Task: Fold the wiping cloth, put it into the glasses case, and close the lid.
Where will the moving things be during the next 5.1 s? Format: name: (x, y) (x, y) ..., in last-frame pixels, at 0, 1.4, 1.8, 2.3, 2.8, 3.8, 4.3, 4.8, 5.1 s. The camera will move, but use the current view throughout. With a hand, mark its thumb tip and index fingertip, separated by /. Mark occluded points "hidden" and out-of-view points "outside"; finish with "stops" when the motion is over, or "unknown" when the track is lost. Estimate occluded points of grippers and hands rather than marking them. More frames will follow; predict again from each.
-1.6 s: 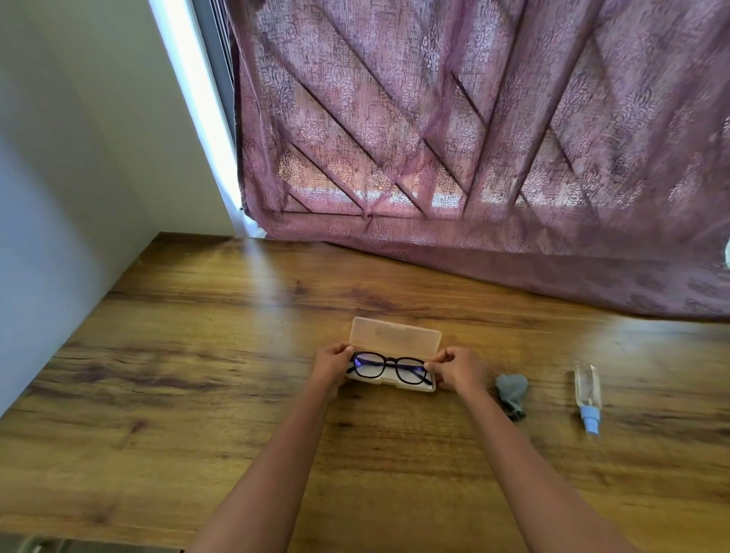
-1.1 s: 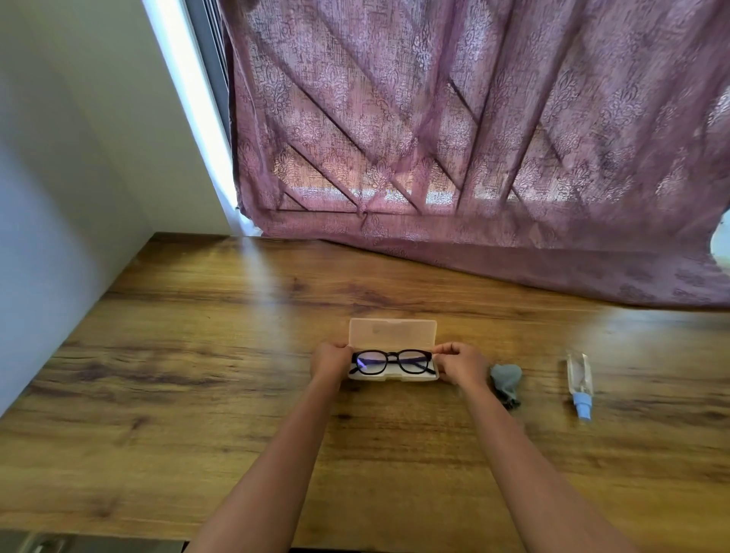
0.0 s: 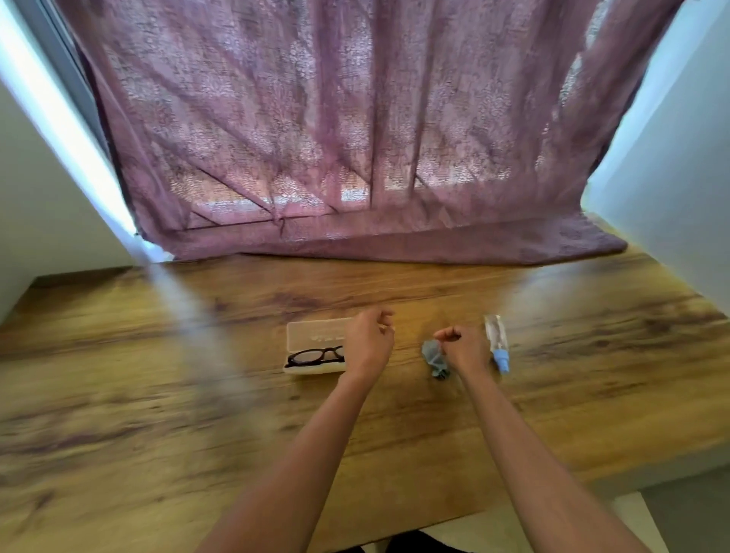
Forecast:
gray wiping cloth: (435, 358) (423, 218) (413, 210) (411, 189) (418, 202) (419, 213) (416, 196) (410, 199) (407, 194)
left hand: (389, 327)/(394, 315) (416, 244)/(419, 225) (400, 198)/(408, 203) (393, 180)/(400, 175) (394, 169)/(405, 175) (412, 175)/(413, 185) (393, 177)/(407, 183) (406, 177)/(413, 181) (397, 171)/(409, 175)
right hand: (446, 342)/(434, 338) (443, 193)/(438, 195) (436, 174)/(429, 185) (421, 187)/(423, 191) (413, 184)/(409, 175) (409, 189)/(405, 175) (408, 188)/(409, 180) (413, 169)/(412, 161) (423, 162)/(423, 167)

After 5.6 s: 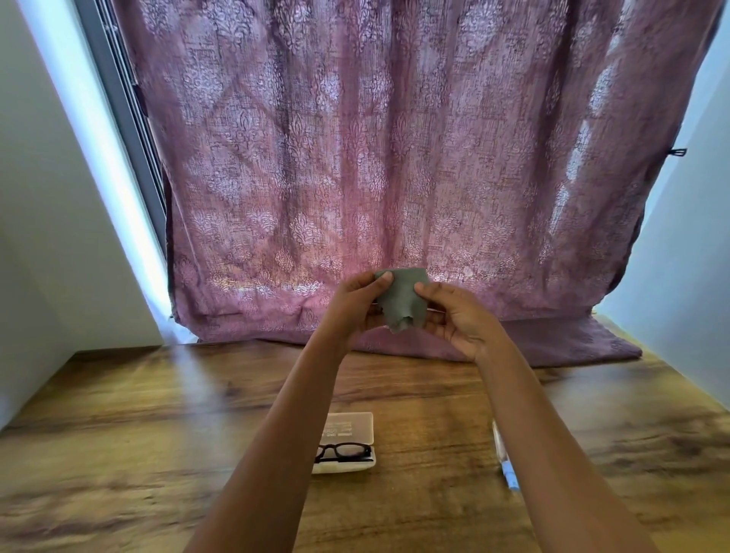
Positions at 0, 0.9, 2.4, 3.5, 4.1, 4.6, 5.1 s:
gray wiping cloth: (403, 298) (407, 288) (407, 286) (384, 289) (341, 363) (331, 409) (316, 442)
left hand: (392, 278)/(400, 278) (387, 295)/(394, 270) (397, 274)/(398, 276) (367, 283)/(367, 285) (307, 387)/(309, 384) (284, 454)/(282, 455) (297, 474)/(298, 463)
right hand: (411, 289)/(414, 291) (421, 293)/(418, 282) (419, 270)/(419, 275) (394, 282)/(397, 281) (349, 352)/(353, 353) (340, 400)/(344, 399) (330, 436)/(330, 431)

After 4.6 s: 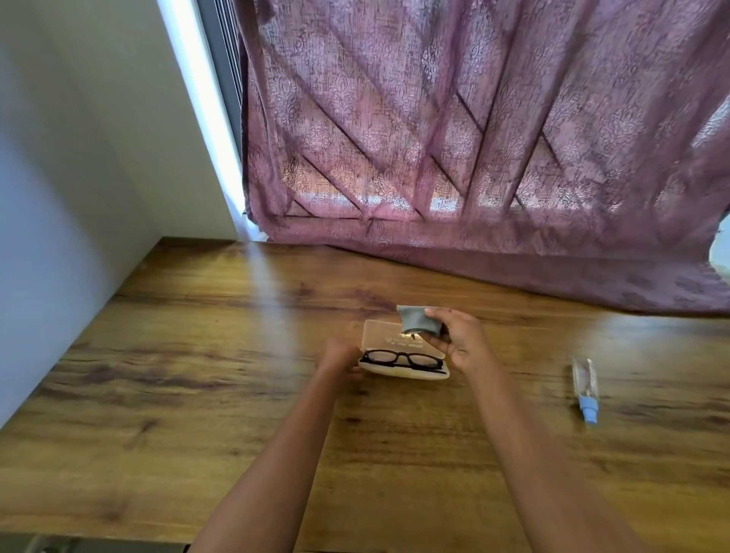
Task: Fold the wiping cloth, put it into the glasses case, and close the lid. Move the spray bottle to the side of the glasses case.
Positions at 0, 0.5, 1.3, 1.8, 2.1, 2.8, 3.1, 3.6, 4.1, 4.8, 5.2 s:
translucent plastic glasses case: (404, 351) (410, 355) (411, 355) (418, 346) (423, 349) (432, 344) (436, 343) (440, 385) (438, 388) (432, 388) (432, 388)
gray wiping cloth: (419, 320) (396, 349) (417, 358) (417, 358) hidden hidden hidden hidden hidden hidden hidden
left hand: (358, 354)/(356, 355) (369, 373)/(369, 364) (369, 368)/(368, 345) (357, 316)/(381, 336) (388, 333)/(385, 337) (399, 343)/(391, 342) (404, 339)/(397, 337) (406, 374)/(398, 371) (405, 375)/(397, 372) (494, 333)/(497, 325) (557, 367)/(555, 367)
right hand: (422, 313)/(428, 313) (405, 345)/(405, 341) (453, 351)/(463, 336) (466, 326)/(456, 324) (465, 331)/(456, 340) (466, 341)/(473, 340) (472, 340)/(476, 337) (477, 381)/(483, 378) (476, 385)/(480, 383) (594, 370)/(577, 353) (612, 394)/(582, 361)

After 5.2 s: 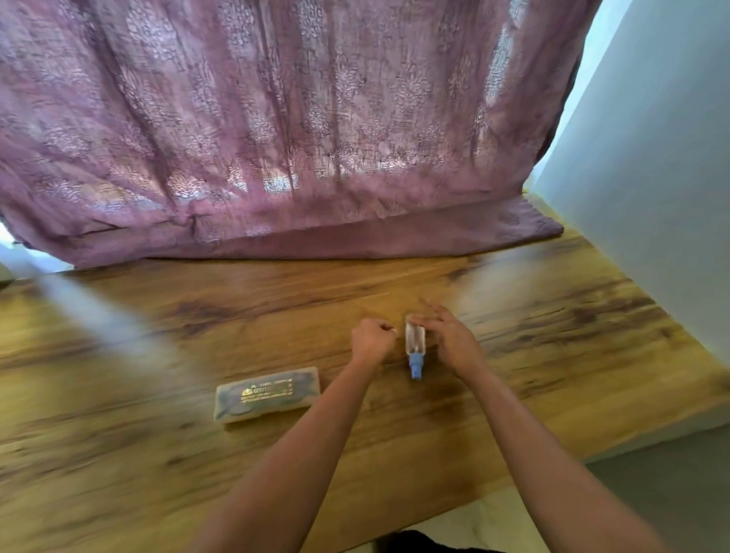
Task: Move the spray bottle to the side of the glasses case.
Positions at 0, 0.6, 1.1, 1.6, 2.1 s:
clear spray bottle with blue cap: (415, 345) (404, 332) (351, 331) (330, 364) (336, 370)
left hand: (393, 331)/(394, 330) (379, 342)/(390, 329) (344, 340)/(339, 326) (321, 362)/(322, 350) (318, 370)/(328, 353)
right hand: (439, 344)/(413, 319) (413, 339)/(407, 315) (354, 343)/(354, 324) (342, 373)/(338, 360) (348, 382)/(341, 364)

